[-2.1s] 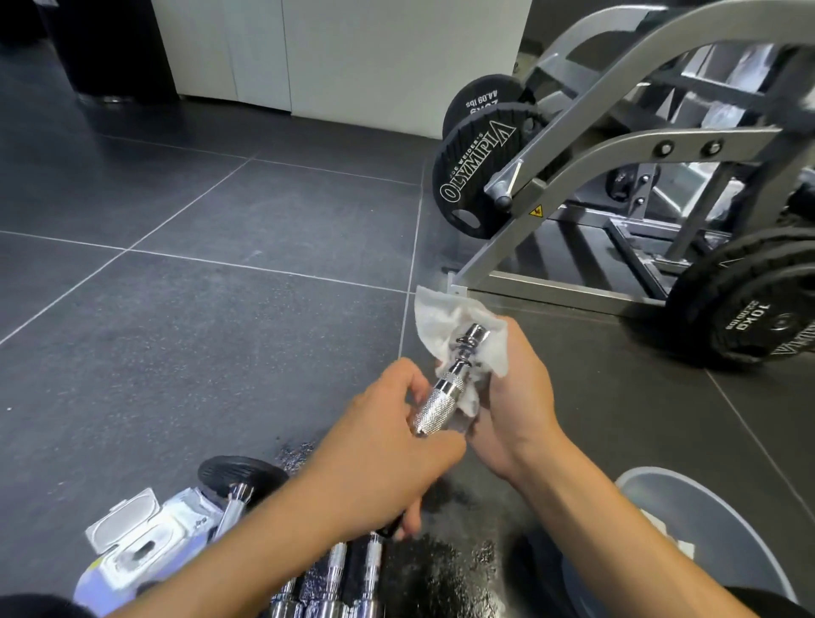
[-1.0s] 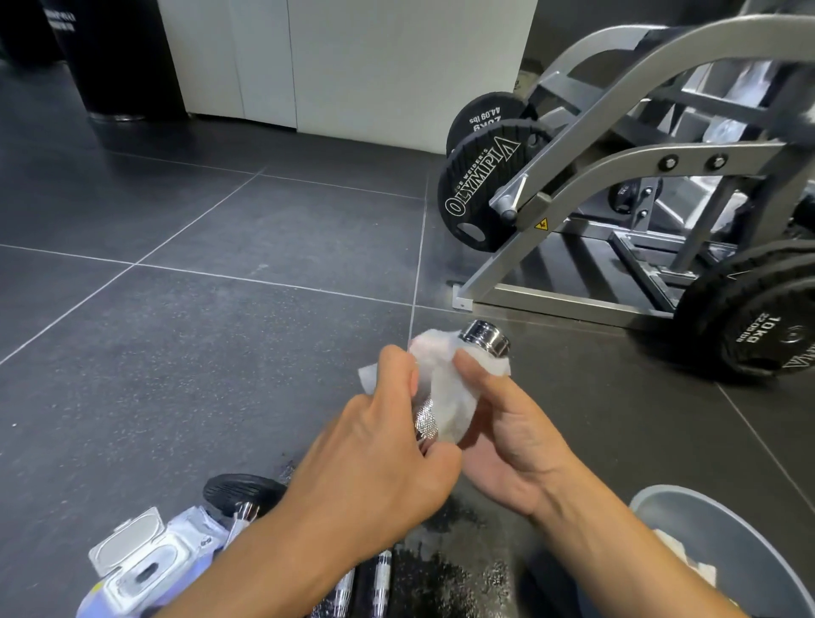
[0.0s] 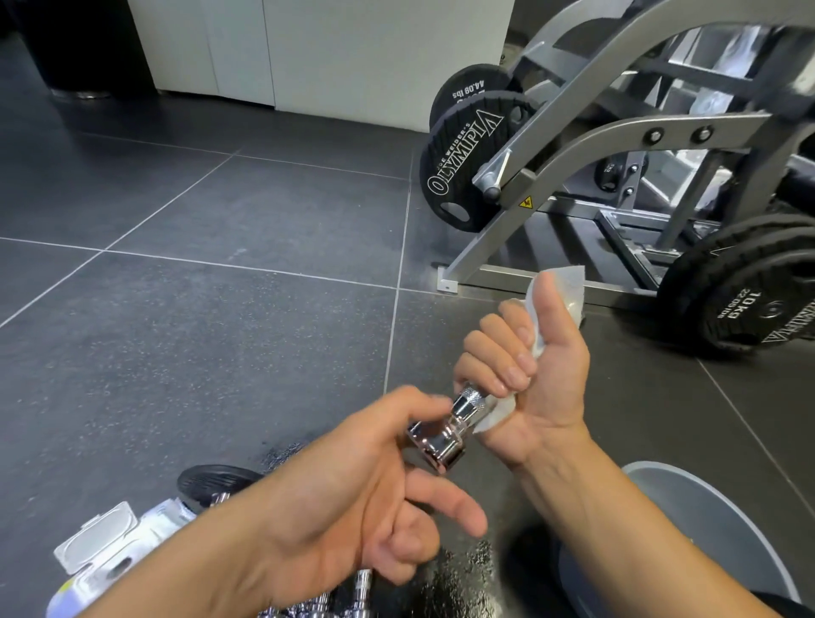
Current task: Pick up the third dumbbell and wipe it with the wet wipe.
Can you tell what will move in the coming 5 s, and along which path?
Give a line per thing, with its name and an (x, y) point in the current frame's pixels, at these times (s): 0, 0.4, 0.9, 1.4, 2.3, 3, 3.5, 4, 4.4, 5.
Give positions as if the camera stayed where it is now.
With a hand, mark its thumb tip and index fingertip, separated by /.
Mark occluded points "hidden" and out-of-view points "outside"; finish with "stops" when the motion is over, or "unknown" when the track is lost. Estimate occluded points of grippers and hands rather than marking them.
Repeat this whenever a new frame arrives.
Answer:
small chrome dumbbell: (497, 380) (511, 364) (507, 371) (505, 371) (410, 469) (329, 411) (328, 413) (310, 368) (341, 353) (410, 347)
white wet wipe: (537, 334) (536, 332) (526, 346) (513, 356) (405, 458) (336, 445) (393, 506) (370, 398) (413, 427) (490, 325)
left hand: (467, 424)/(467, 485) (494, 413)/(466, 455) (458, 397)/(470, 414) (508, 505)/(434, 339) (420, 399)/(450, 391) (297, 313)/(275, 307) (309, 320)/(291, 305) (285, 284)/(246, 277) (309, 286)/(297, 294) (323, 284)/(312, 375)
right hand: (529, 274)/(525, 350) (530, 269)/(527, 332) (522, 274)/(523, 332) (480, 303)/(519, 353) (369, 528)/(410, 544) (324, 552)/(340, 410) (342, 500)/(352, 513) (344, 429)/(372, 440) (410, 350)/(415, 401) (521, 300)/(506, 345)

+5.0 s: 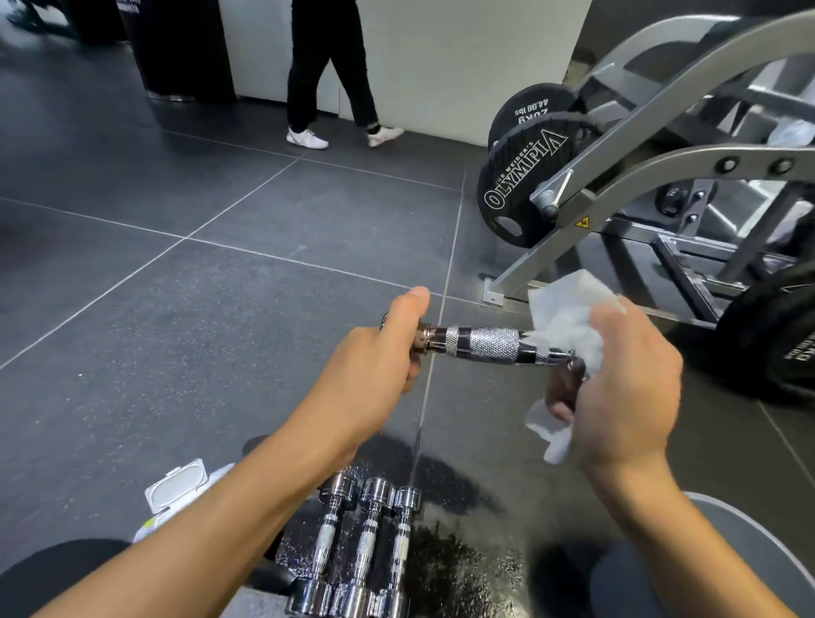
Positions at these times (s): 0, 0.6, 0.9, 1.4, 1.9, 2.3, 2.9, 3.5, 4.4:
small chrome dumbbell: (494, 345) (540, 336) (555, 315) (561, 350) (577, 362) (578, 366) (582, 373) (574, 379) (581, 370)
white wet wipe: (567, 334) (577, 354) (554, 298) (556, 348) (559, 374) (559, 377) (561, 378) (553, 380) (568, 368)
left hand: (423, 285)/(407, 360) (491, 316)/(470, 369) (518, 339)/(509, 391) (528, 404)/(499, 382) (521, 376)/(526, 391) (515, 352)/(513, 384) (506, 375)/(498, 363) (511, 385)/(488, 353) (535, 357)/(487, 315)
right hand: (598, 314)/(581, 352) (630, 282)/(588, 292) (602, 262)/(501, 281) (570, 278)/(576, 341) (589, 298)/(606, 356) (592, 303)/(607, 358) (599, 312)/(610, 357) (584, 320)/(599, 360) (593, 316)/(613, 350)

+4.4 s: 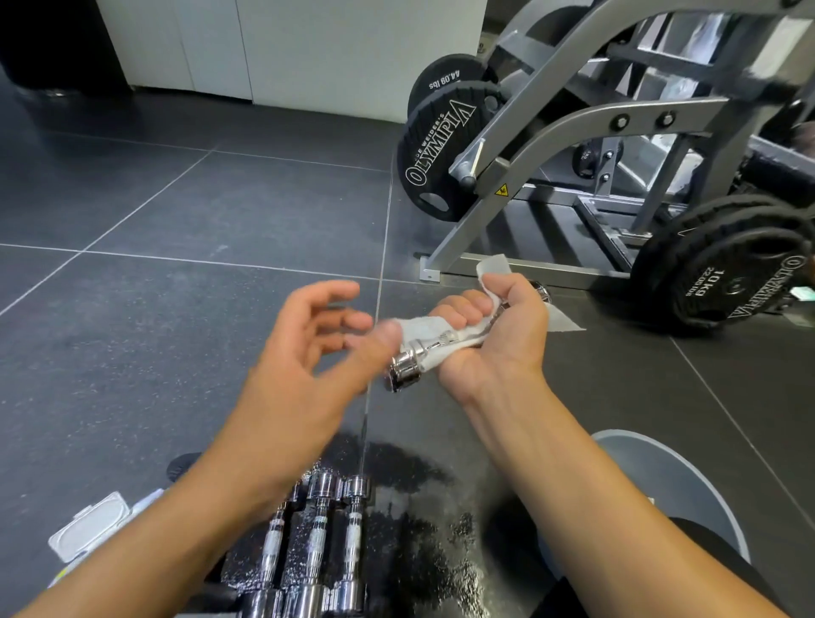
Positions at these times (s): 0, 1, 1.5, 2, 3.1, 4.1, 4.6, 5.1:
small chrome dumbbell: (471, 334) (462, 334) (460, 345) (453, 342) (437, 343) (328, 399) (313, 367) (317, 358)
white wet wipe: (458, 334) (450, 342) (445, 350) (446, 347) (437, 354) (362, 411) (366, 356) (367, 347)
left hand: (396, 327)/(362, 291) (403, 383)/(371, 283) (398, 355)/(375, 322) (416, 407)/(359, 318) (408, 391)/(356, 312) (339, 333)/(363, 327) (316, 296)/(332, 286) (309, 286)/(325, 287)
right hand: (478, 279)/(495, 309) (470, 285)/(484, 312) (464, 293)/(478, 313) (451, 299)/(469, 313) (431, 301)/(438, 330) (333, 439)/(316, 426) (322, 375)/(317, 430) (350, 349)/(329, 399)

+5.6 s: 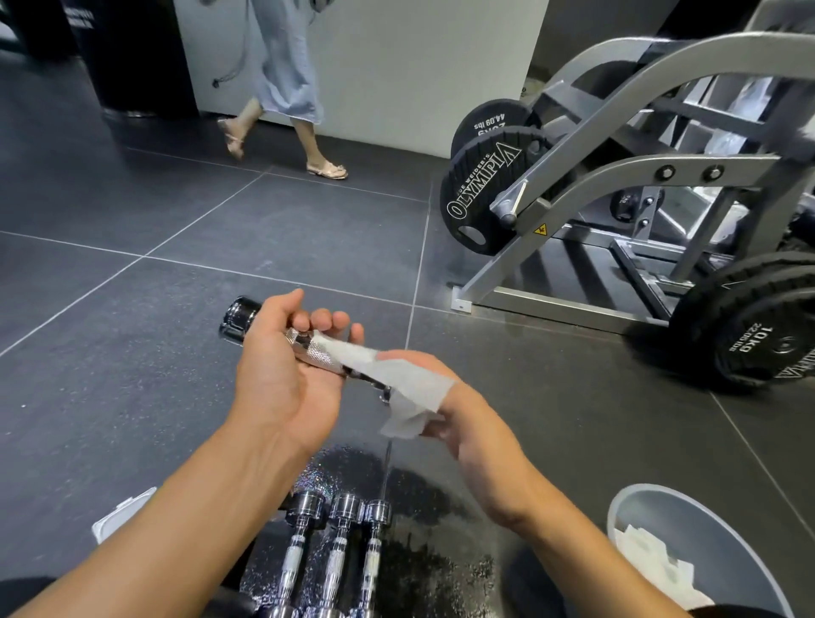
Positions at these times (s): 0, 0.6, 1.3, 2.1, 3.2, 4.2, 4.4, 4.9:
small chrome dumbbell: (321, 353) (328, 360) (330, 355) (327, 346) (328, 347) (327, 340) (315, 342) (343, 351)
white wet wipe: (405, 389) (383, 413) (390, 427) (392, 383) (403, 406) (398, 377) (397, 418) (432, 434)
left hand: (310, 291)/(298, 324) (325, 301)/(303, 336) (326, 292)/(299, 329) (317, 293)/(293, 326) (322, 297)/(296, 329) (327, 286)/(302, 318) (321, 289)/(293, 323) (333, 287)/(327, 318)
right hand: (415, 389)/(375, 368) (384, 367)/(383, 376) (402, 358)/(390, 390) (385, 366)/(383, 361) (391, 364)/(380, 380) (378, 381)/(393, 369) (411, 356)/(400, 387) (431, 384)/(425, 393)

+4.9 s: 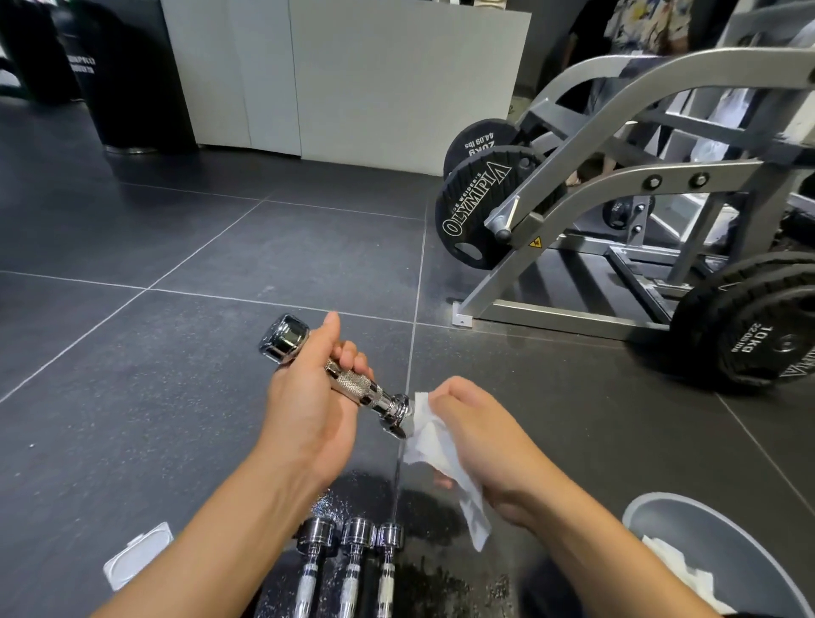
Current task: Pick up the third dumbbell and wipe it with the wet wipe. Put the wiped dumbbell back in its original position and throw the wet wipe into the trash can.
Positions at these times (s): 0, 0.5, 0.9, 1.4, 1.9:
small chrome dumbbell: (350, 382) (434, 477) (433, 584) (418, 596) (450, 589)
white wet wipe: (439, 456) (490, 444) (490, 481) (488, 487) (527, 406)
left hand: (336, 316)/(332, 347) (432, 441)/(434, 440) (442, 563)/(449, 564) (417, 575)/(417, 576) (494, 404)/(519, 443)
right hand: (436, 406)/(431, 415) (486, 389)/(485, 406) (480, 436)/(486, 456) (473, 453)/(481, 466) (538, 401)/(530, 398)

